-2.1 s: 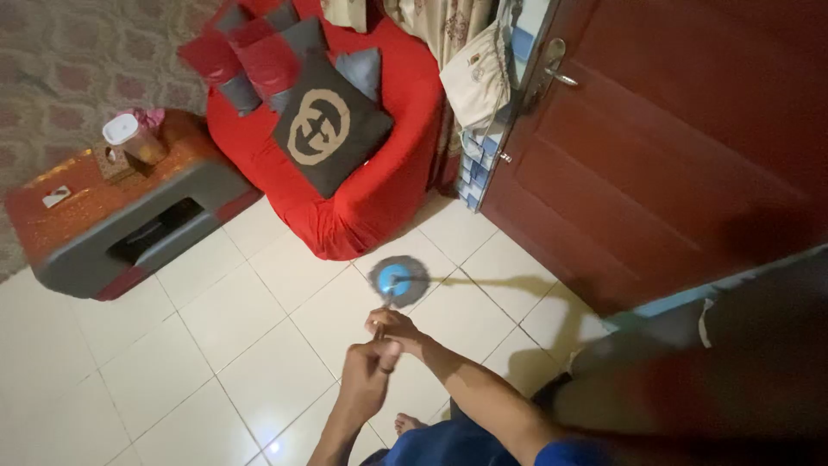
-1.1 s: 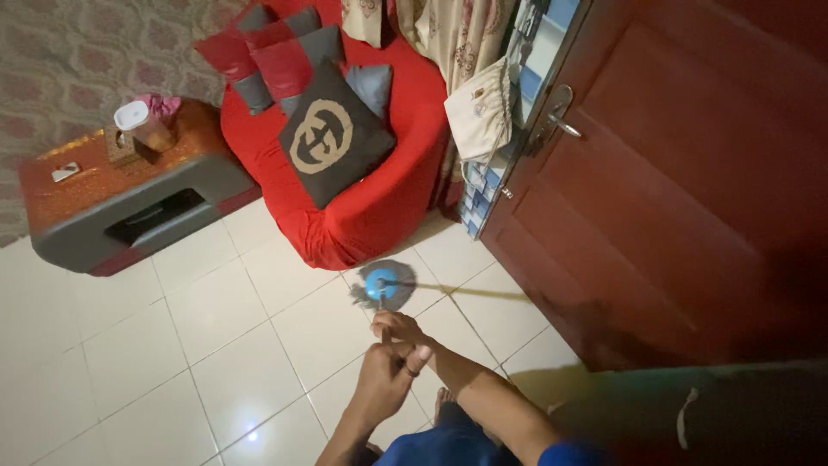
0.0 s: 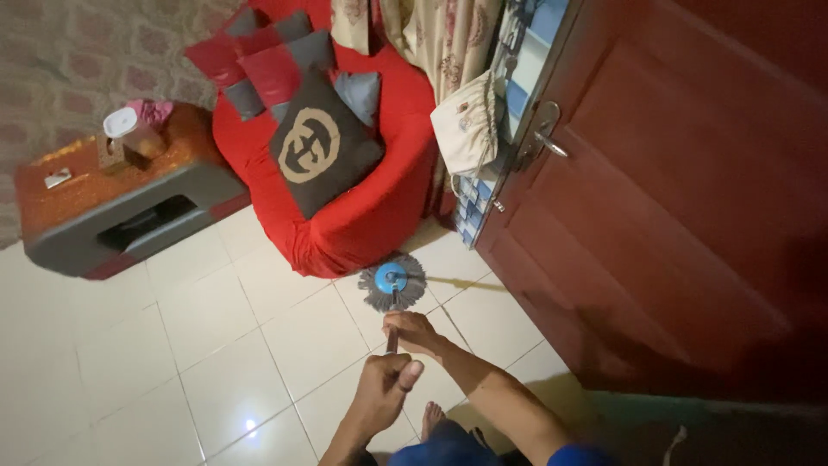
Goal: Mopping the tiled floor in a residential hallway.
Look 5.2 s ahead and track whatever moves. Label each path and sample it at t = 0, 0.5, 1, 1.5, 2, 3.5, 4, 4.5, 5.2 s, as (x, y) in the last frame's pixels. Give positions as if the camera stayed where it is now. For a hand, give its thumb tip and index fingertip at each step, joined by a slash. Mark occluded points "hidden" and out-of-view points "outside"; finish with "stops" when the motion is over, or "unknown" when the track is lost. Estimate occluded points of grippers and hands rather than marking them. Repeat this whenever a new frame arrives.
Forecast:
spin mop with blue and gray head: (392, 283) (426, 242) (370, 266) (419, 263) (382, 279) (414, 268) (357, 278) (429, 280) (395, 275)
left hand: (418, 364)/(398, 390) (395, 326)/(385, 352) (413, 359)/(391, 378) (377, 337)/(359, 364) (401, 361)/(370, 376) (365, 326)/(362, 355) (363, 343)/(348, 370) (347, 322)/(342, 351) (354, 340)/(337, 367)
right hand: (385, 330)/(393, 331) (398, 301)/(398, 301) (377, 318)/(384, 318) (379, 315)/(380, 311) (377, 321)/(383, 319) (374, 312)/(382, 313) (349, 323)/(357, 321) (384, 317)/(386, 316) (367, 317)/(376, 317)

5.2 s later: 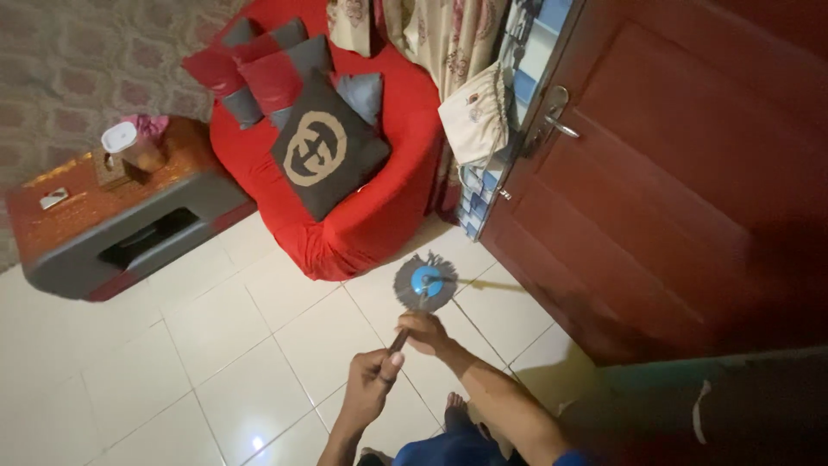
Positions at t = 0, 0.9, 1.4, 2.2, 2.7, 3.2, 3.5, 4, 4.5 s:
spin mop with blue and gray head: (424, 286) (387, 308) (419, 287) (321, 315) (402, 287) (310, 324) (328, 320) (471, 299) (382, 323)
left hand: (398, 355)/(382, 384) (365, 365)/(351, 395) (397, 329)/(393, 355) (322, 362)/(309, 388) (360, 329)/(364, 354) (357, 344)/(334, 372) (366, 337)/(351, 364) (425, 348)/(409, 377) (444, 378)/(422, 391)
right hand: (395, 331)/(403, 330) (363, 349)/(376, 349) (392, 317)/(405, 319) (328, 356)/(330, 344) (384, 314)/(386, 317) (349, 333)/(355, 332) (359, 334)/(364, 332) (430, 334)/(440, 337) (393, 356)/(382, 344)

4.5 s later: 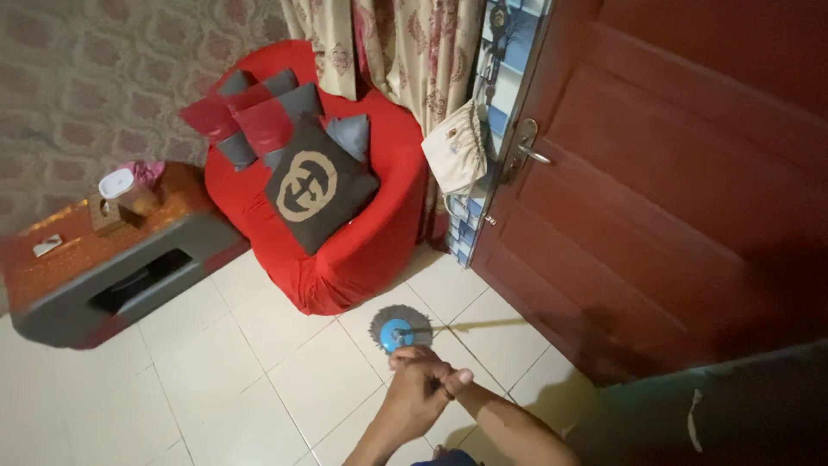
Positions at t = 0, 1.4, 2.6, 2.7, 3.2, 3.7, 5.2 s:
spin mop with blue and gray head: (399, 335) (310, 305) (441, 292) (466, 301) (467, 272) (514, 277) (568, 291)
left hand: (469, 378)/(447, 394) (303, 367)/(284, 397) (401, 310)/(376, 326) (414, 313)/(392, 330) (465, 329)/(450, 335) (478, 282)/(451, 294) (514, 249)/(488, 247)
right hand: (409, 369)/(396, 359) (310, 351)/(317, 346) (404, 325)/(413, 324) (408, 323)/(417, 322) (431, 306)/(440, 313) (474, 305)/(479, 312) (512, 300)/(517, 304)

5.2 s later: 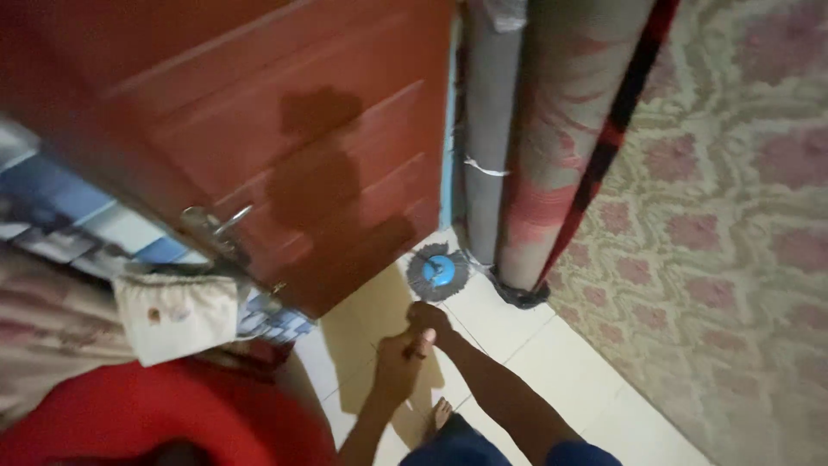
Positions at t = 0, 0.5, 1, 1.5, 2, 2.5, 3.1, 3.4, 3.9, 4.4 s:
spin mop with blue and gray head: (436, 274) (401, 267) (408, 241) (455, 288) (406, 250) (437, 273) (529, 337) (516, 320) (578, 365) (521, 324)
left hand: (430, 333)/(411, 360) (423, 307)/(391, 327) (356, 281)/(343, 302) (364, 276)/(349, 294) (346, 278)/(323, 283) (372, 256)/(351, 263) (484, 347)/(455, 338) (534, 389)/(502, 370) (532, 337)/(498, 326) (544, 302)/(508, 291)
right hand: (405, 320)/(408, 316) (401, 305)/(405, 301) (381, 282)/(382, 281) (410, 305)/(413, 303) (374, 270)/(376, 269) (403, 286)/(407, 287) (478, 329)/(481, 336) (508, 357)/(517, 358) (511, 340)/(532, 346) (495, 290)/(504, 293)

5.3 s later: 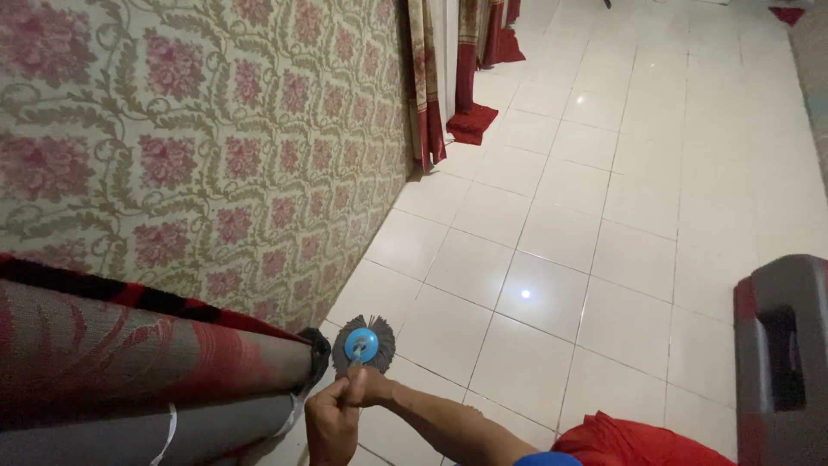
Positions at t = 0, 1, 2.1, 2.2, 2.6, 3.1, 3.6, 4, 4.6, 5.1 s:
spin mop with blue and gray head: (361, 348) (386, 328) (358, 296) (359, 304) (365, 340) (362, 364) (372, 355) (363, 429) (361, 411) (369, 324)
left hand: (359, 373)/(350, 409) (376, 381)/(363, 416) (378, 368)/(400, 396) (383, 374)/(405, 401) (393, 381)/(413, 408) (478, 345)/(476, 363) (478, 447)/outside outside (412, 362)/(376, 348) (417, 267)/(422, 276)
right hand: (339, 399)/(342, 392) (360, 388)/(362, 381) (370, 369)/(370, 363) (369, 377)/(367, 374) (388, 396)/(369, 377) (404, 370)/(406, 376) (407, 385)/(402, 396) (396, 452)/(386, 446) (416, 355)/(405, 344) (441, 252)/(448, 255)

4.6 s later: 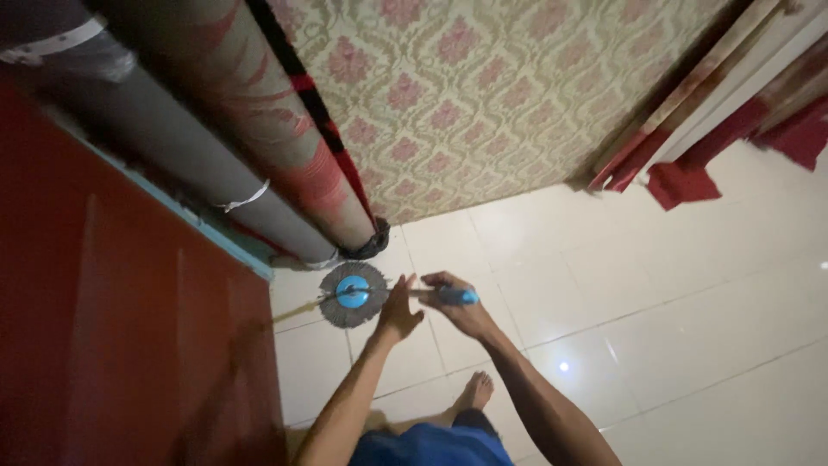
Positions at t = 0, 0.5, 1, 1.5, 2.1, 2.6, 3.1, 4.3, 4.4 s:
spin mop with blue and gray head: (360, 293) (422, 250) (457, 233) (462, 230) (459, 202) (486, 199) (527, 199) (575, 194) (579, 192)
left hand: (423, 306)/(410, 271) (497, 252)/(494, 263) (519, 263)/(513, 274) (506, 268)/(498, 276) (509, 235)/(500, 244) (519, 241)/(506, 251) (564, 240)/(556, 248) (599, 245)/(589, 253) (599, 250)/(589, 256)
right hand: (425, 298)/(426, 284) (521, 254)/(525, 263) (549, 280)/(557, 280) (525, 278)/(530, 275) (521, 238)/(518, 234) (534, 255)/(537, 252) (606, 249)/(607, 247) (638, 271)/(643, 267) (637, 275)/(643, 270)

